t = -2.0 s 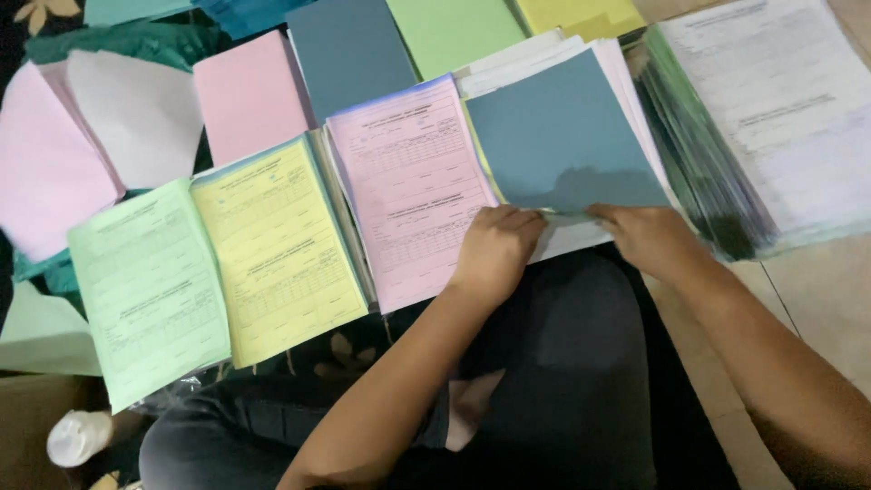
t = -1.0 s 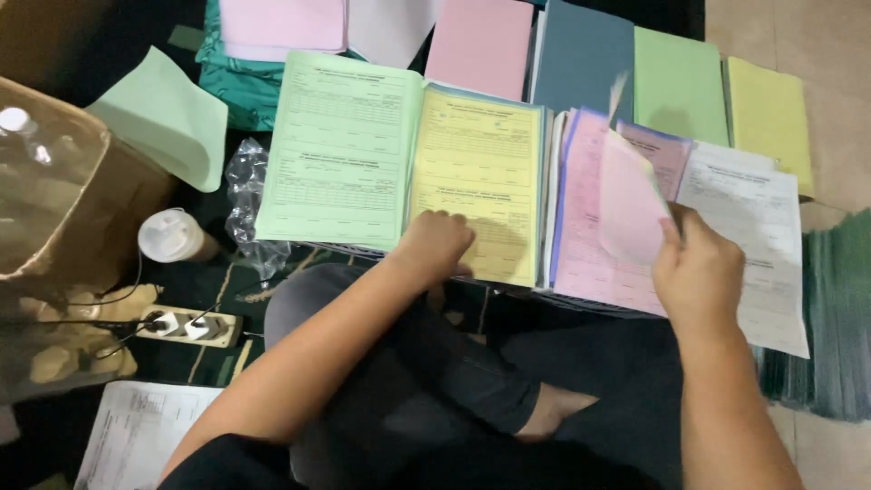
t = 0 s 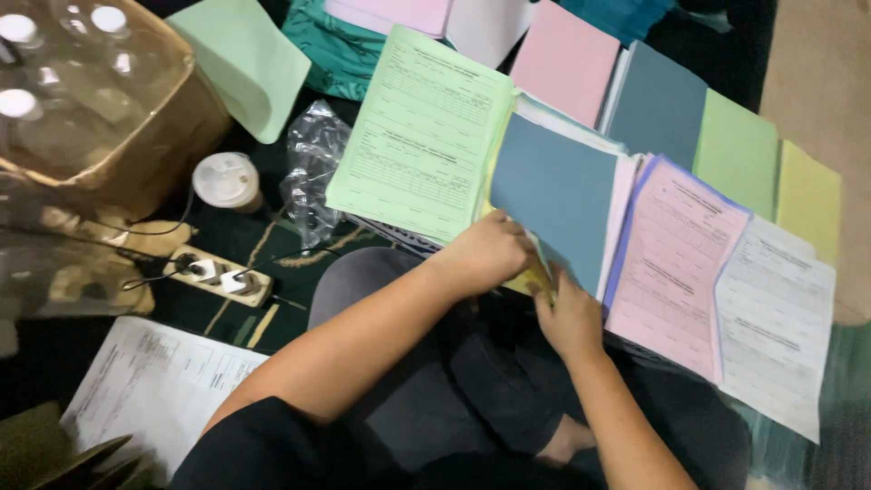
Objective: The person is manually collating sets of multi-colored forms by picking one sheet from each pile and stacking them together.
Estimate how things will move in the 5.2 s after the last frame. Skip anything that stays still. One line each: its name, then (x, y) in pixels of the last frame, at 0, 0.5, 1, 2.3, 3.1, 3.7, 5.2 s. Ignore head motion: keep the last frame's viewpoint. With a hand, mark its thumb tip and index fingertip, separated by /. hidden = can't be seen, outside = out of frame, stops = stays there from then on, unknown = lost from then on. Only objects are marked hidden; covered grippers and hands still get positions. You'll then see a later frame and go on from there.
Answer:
bundle of collated colored forms with blue top sheet: (558, 197) (450, 56) (468, 137) (840, 321) (713, 267) (738, 241) (477, 120)
left hand: (516, 255)/(517, 257) (368, 228)/(369, 207) (510, 184)/(520, 177) (753, 354)/(764, 340) (638, 330)/(634, 333) (535, 283)/(530, 255) (438, 172)/(446, 168)
right hand: (537, 289)/(554, 276) (483, 168)/(468, 145) (512, 172)/(513, 185) (858, 392)/(846, 388) (696, 350)/(691, 325) (768, 312)/(778, 302) (451, 196)/(458, 192)

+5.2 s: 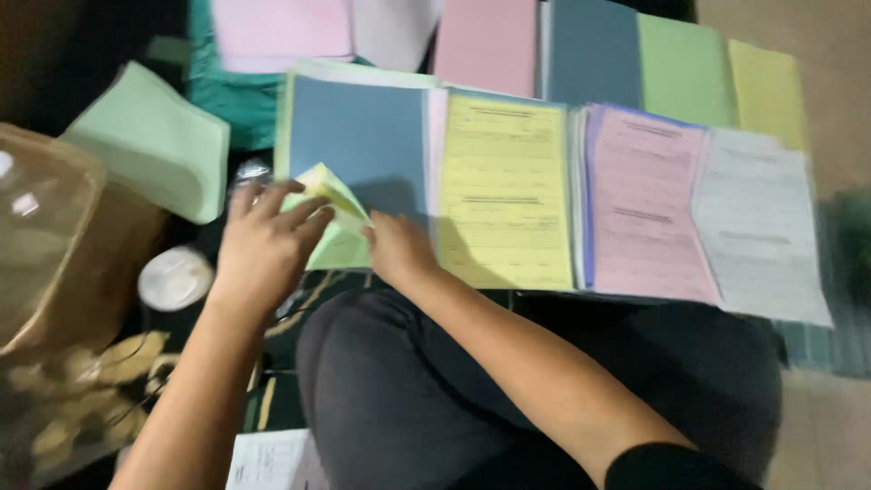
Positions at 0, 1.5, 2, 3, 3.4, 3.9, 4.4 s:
bundle of collated colored forms with blue top sheet: (361, 152) (800, 216) (848, 214) (586, 95) (496, 191) (396, 81) (353, 142)
left hand: (333, 222)/(339, 215) (746, 294)/(751, 289) (677, 283)/(673, 262) (478, 306)/(476, 289) (471, 283)/(469, 291) (318, 287)/(314, 257) (307, 266)/(305, 257)
right hand: (371, 227)/(380, 218) (777, 313)/(767, 286) outside (617, 208)/(608, 174) (518, 280)/(510, 263) (452, 144)/(444, 133) (376, 225)/(363, 218)

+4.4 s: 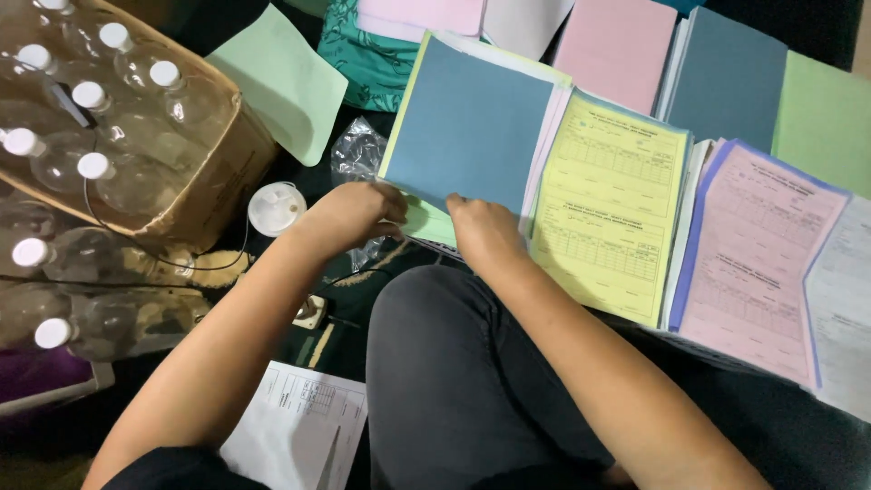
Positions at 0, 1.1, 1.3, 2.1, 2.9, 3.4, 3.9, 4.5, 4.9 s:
bundle of collated colored forms with blue top sheet: (472, 129) outside outside outside (815, 283) (784, 159) (631, 219) (512, 142) (505, 155)
left hand: (398, 234)/(397, 225) outside (842, 406)/(836, 413) outside (745, 369)/(738, 367) (551, 319)/(555, 287) (577, 285)/(573, 292) (429, 266)/(430, 247) (423, 249)/(423, 242)
right hand: (469, 213)/(458, 203) outside outside outside (764, 383)/(768, 358) (804, 266)/(813, 282) (603, 310)/(612, 286) (523, 219)/(505, 205) (496, 247)/(486, 232)

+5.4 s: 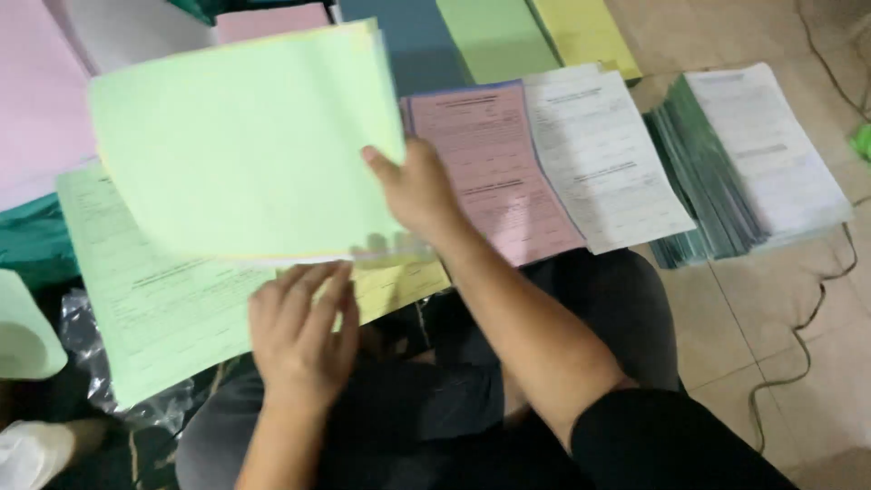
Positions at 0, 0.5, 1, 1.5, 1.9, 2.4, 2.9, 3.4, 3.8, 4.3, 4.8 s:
bundle of collated colored forms with blue top sheet: (252, 143) (614, 75) (598, 125) (628, 108) (470, 157) (462, 168) (459, 161) (462, 154) (328, 125) (280, 233) (102, 224)
left hand: (337, 282)/(338, 265) (571, 227)/(562, 223) (565, 230)/(559, 228) (498, 242)/(482, 225) (470, 272)/(458, 265) (459, 254)/(468, 258) (466, 245)/(467, 249) (362, 281)/(349, 269) (335, 331)/(314, 320) (283, 328)/(277, 324) (183, 382)/(169, 367)
right hand: (360, 163)/(368, 169) (654, 138)/(628, 124) (621, 198)/(617, 195) (683, 142)/(677, 127) (521, 232)/(493, 219) (515, 237)/(496, 216) (510, 236)/(515, 219) (517, 217)/(534, 216) (422, 216)/(390, 195) (379, 283)/(391, 270) (203, 277)/(180, 275)

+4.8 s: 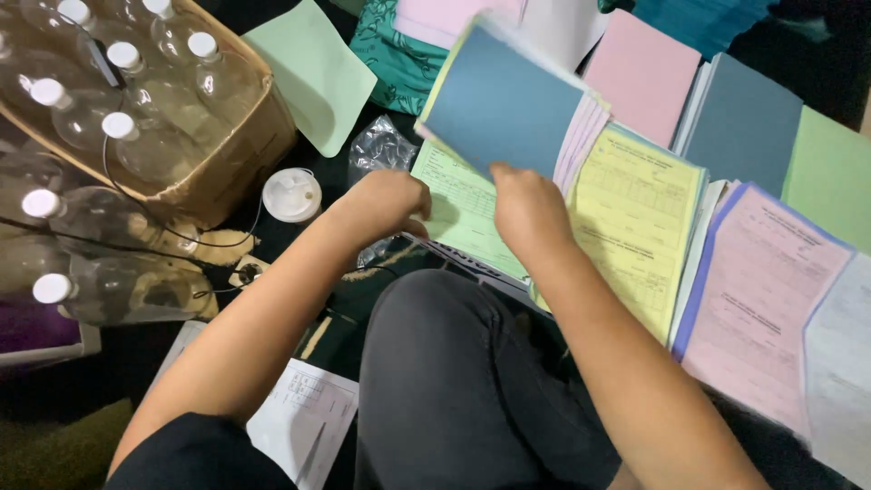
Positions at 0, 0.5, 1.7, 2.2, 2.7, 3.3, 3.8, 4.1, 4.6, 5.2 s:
bundle of collated colored forms with blue top sheet: (506, 106) (496, 127) outside outside outside (795, 314) (852, 292) (676, 180) (628, 218) (509, 138)
left hand: (421, 238)/(420, 220) (420, 228)/(418, 214) (806, 427)/(798, 423) (855, 438)/(860, 434) (801, 392)/(807, 377) (702, 370)/(692, 367) (597, 312)/(595, 289) (538, 316)/(533, 294) (555, 265)/(558, 261) (437, 236)/(429, 230)
right hand: (514, 191)/(500, 176) (481, 214)/(477, 207) outside outside outside (782, 412)/(775, 380) outside (675, 290)/(665, 246) (633, 294)/(646, 300) (501, 229)/(485, 217)

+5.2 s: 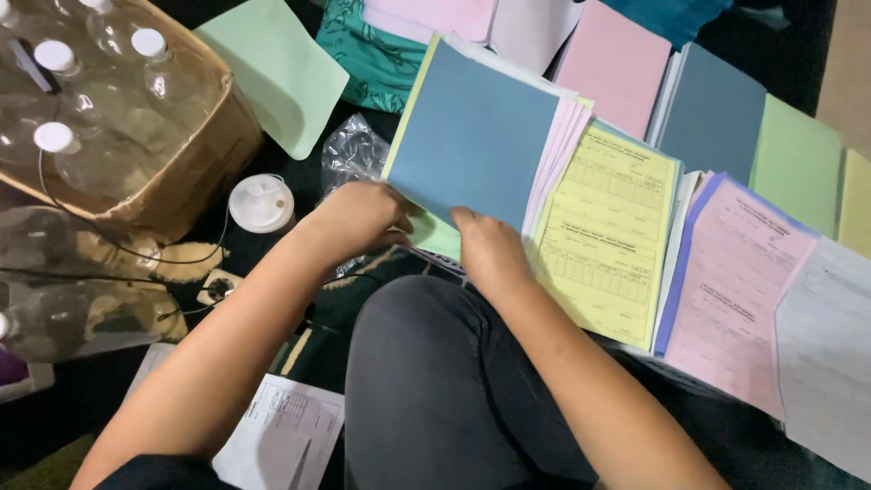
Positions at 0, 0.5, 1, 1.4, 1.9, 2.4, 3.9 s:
bundle of collated colored forms with blue top sheet: (479, 139) (509, 140) outside outside outside (786, 322) (502, 109)
left hand: (408, 240)/(400, 234) (450, 202)/(453, 199) (849, 442)/(847, 439) (781, 425)/(773, 424) (700, 388)/(700, 357) (728, 388)/(725, 387) (409, 254)/(409, 233)
right hand: (473, 231)/(458, 219) (469, 223)/(477, 217) outside (867, 468)/(857, 432) outside (732, 411)/(741, 386) (516, 196)/(498, 178)

